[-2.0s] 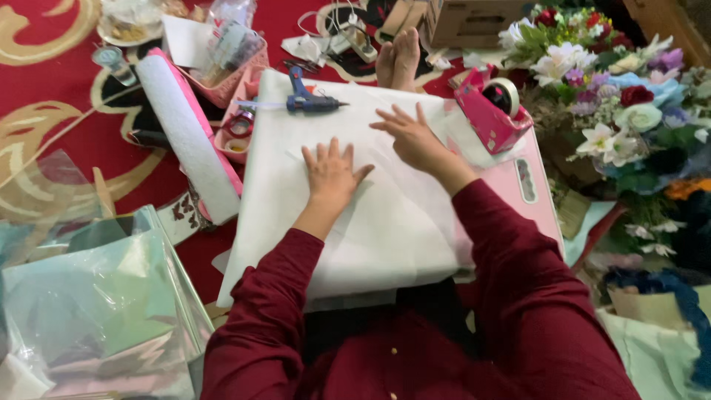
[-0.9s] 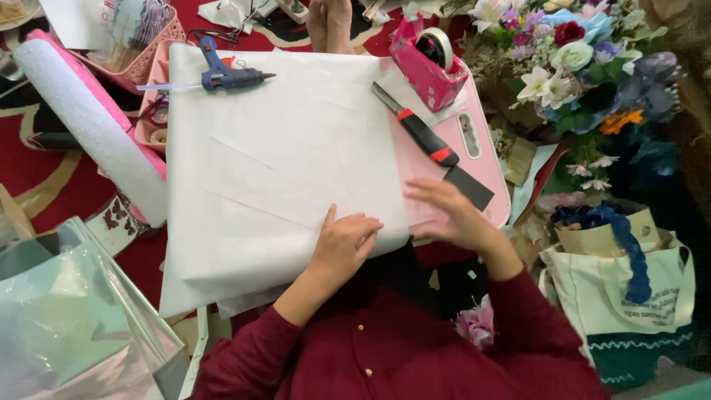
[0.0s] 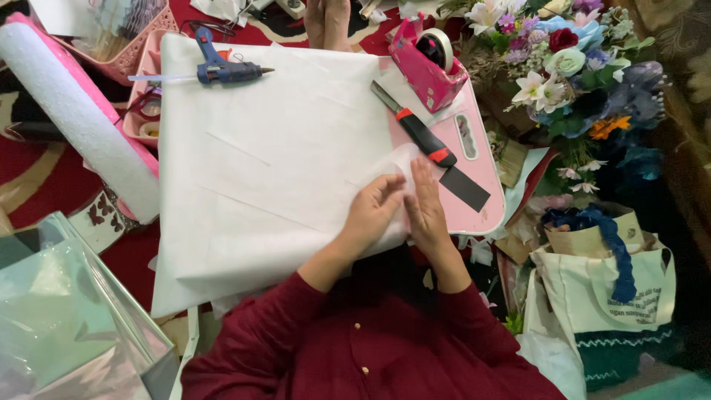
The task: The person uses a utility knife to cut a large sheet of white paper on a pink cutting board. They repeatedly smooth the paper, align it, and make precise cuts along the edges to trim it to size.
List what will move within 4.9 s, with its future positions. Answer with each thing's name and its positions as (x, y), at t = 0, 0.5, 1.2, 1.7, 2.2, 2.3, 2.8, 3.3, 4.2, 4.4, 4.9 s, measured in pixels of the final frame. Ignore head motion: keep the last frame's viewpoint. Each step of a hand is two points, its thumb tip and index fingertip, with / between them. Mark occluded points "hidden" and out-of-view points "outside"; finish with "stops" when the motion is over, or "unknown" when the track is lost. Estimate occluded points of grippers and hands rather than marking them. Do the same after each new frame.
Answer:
small folded white paper: (391, 176) (372, 199) (360, 180) (359, 177) (360, 170) (360, 168) (366, 174) (368, 172) (365, 169) stops
left hand: (405, 196)/(408, 180) (375, 224)/(355, 206) (346, 215)/(339, 217) (354, 212)/(332, 170) (354, 213)/(335, 177) (355, 212)/(335, 176) (334, 193)/(333, 181) (374, 207)/(362, 184) (369, 203)/(356, 176) stops
right hand: (406, 202)/(413, 168) (370, 211)/(381, 176) (375, 201)/(368, 181) (365, 200)/(361, 179) (388, 192)/(376, 190) (391, 192)/(381, 191) (393, 203)/(384, 197) (384, 207)/(378, 188) (382, 207)/(380, 186) (382, 208)/(380, 186) (377, 180)/(371, 160)

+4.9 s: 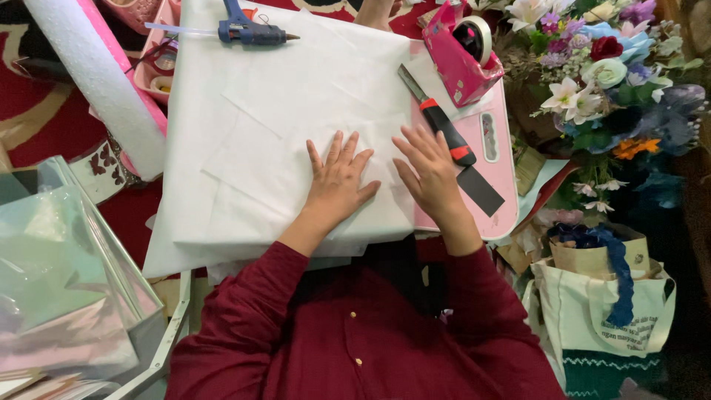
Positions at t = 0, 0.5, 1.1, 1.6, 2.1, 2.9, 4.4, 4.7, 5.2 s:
thin translucent white paper sheet: (302, 176) (303, 173) (307, 171) (304, 173) (303, 173) (303, 163) (315, 140) (316, 141) (329, 134)
left hand: (381, 191)/(372, 159) (372, 162)/(367, 145) (324, 145)/(331, 140) (373, 173)/(366, 151) (376, 176)/(365, 152) (373, 175)/(364, 148) (378, 181)/(365, 148) (382, 188)/(366, 149) (379, 188)/(366, 148)
right hand: (396, 168)/(393, 146) (385, 160)/(381, 139) (384, 159)/(380, 137) (387, 158)/(386, 135) (393, 166)/(393, 141) (391, 165)/(393, 138) (395, 163)/(393, 138) (393, 163)/(392, 138) (432, 143)/(437, 115)

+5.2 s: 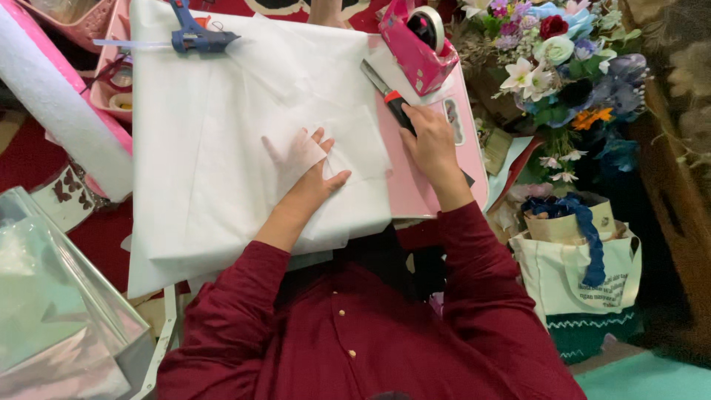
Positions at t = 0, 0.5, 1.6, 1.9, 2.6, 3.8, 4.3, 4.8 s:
black and red utility knife: (403, 114) (447, 210) (400, 191) (399, 191) (405, 192) (415, 177) (402, 155) (406, 154)
right hand: (398, 133)/(399, 106) (456, 240)/(454, 212) (398, 219)/(401, 193) (398, 218)/(400, 190) (406, 219)/(407, 192) (417, 203)/(414, 180) (402, 179)/(398, 157) (411, 180)/(405, 158)

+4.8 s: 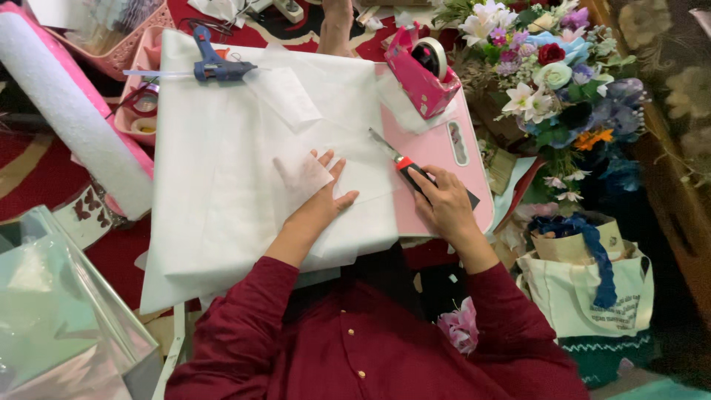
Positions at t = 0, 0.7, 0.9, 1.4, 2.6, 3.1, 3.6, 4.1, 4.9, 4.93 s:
black and red utility knife: (412, 173) (415, 165) (431, 161) (433, 166) stops
small folded white paper: (368, 167) (368, 167) (368, 167) (368, 167) (363, 164) (370, 156) (381, 161) (360, 177) stops
thin translucent white paper sheet: (302, 156) (301, 157) (301, 157) (298, 161) (295, 166) (289, 171) (288, 167) (270, 169) (284, 179) (284, 179)
left hand: (360, 203)/(344, 167) (359, 202)/(344, 168) (359, 204)/(344, 167) (360, 205)/(344, 170) (355, 186)/(337, 158) (347, 183)/(332, 160) (348, 182)/(330, 155) (282, 163)/(264, 145) (208, 171)/(218, 160) (215, 168)/(225, 157)
right hand: (417, 199)/(411, 178) (418, 190)/(412, 168) (433, 185)/(430, 163) (364, 174)/(390, 152) (378, 172)/(384, 162) (393, 161)/(398, 157) (397, 159)/(403, 158) (374, 169)/(380, 164) stops

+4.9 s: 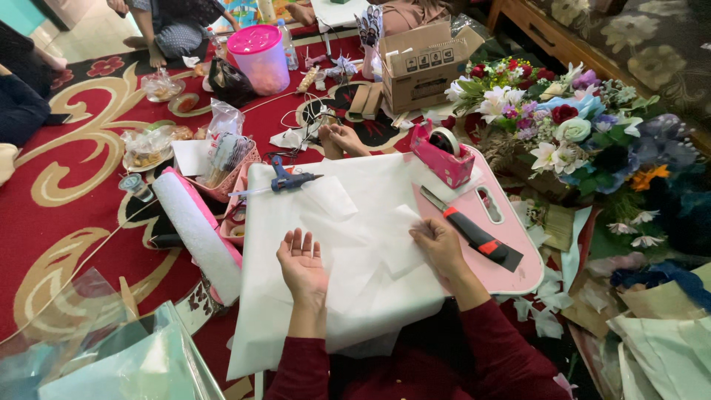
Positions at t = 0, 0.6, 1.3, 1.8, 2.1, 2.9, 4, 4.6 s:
pink tape dispenser: (442, 154) (442, 154) (442, 154) (442, 154) (442, 154) (478, 118) (452, 154) (452, 154)
small folded white paper: (400, 240) (400, 240) (414, 232) (418, 217) (413, 169) (446, 162) (432, 178) (432, 178)
left hand: (285, 246)/(292, 238) (363, 256)/(358, 245) (385, 254)/(370, 232) (411, 213)/(409, 210) (395, 167)/(394, 166) (432, 152)/(431, 151) (364, 244)/(350, 223) (370, 240)/(362, 225)
right hand: (410, 236)/(414, 231) (410, 235)/(415, 231) (424, 227)/(430, 222) (432, 221)/(439, 213) (446, 173)/(482, 134) (487, 129)/(503, 116) (452, 235)/(457, 212) (449, 241)/(456, 217)

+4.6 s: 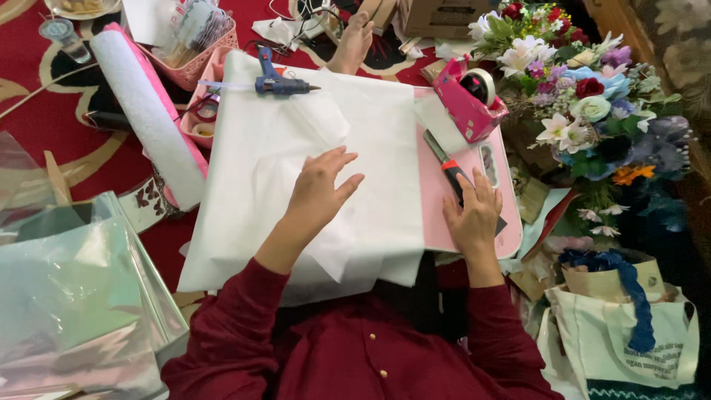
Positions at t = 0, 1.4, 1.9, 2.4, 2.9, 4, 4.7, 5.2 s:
thin translucent white paper sheet: (315, 189) (319, 202) (323, 203) (322, 217) (327, 223) (332, 220) (341, 208) (346, 205)
left hand: (363, 183)/(356, 163) (328, 219)/(314, 203) (329, 219)/(315, 200) (286, 196)/(278, 178) (226, 186)/(231, 178) (331, 217)/(314, 180) (346, 154)/(335, 128) (355, 133)/(339, 110)
right hand: (443, 201)/(459, 177) (304, 132)/(324, 111) (318, 128)/(320, 102) (372, 205)/(356, 197) (388, 225)/(373, 218) (391, 218)/(377, 210) (399, 203)/(391, 186) (400, 202)/(391, 185)

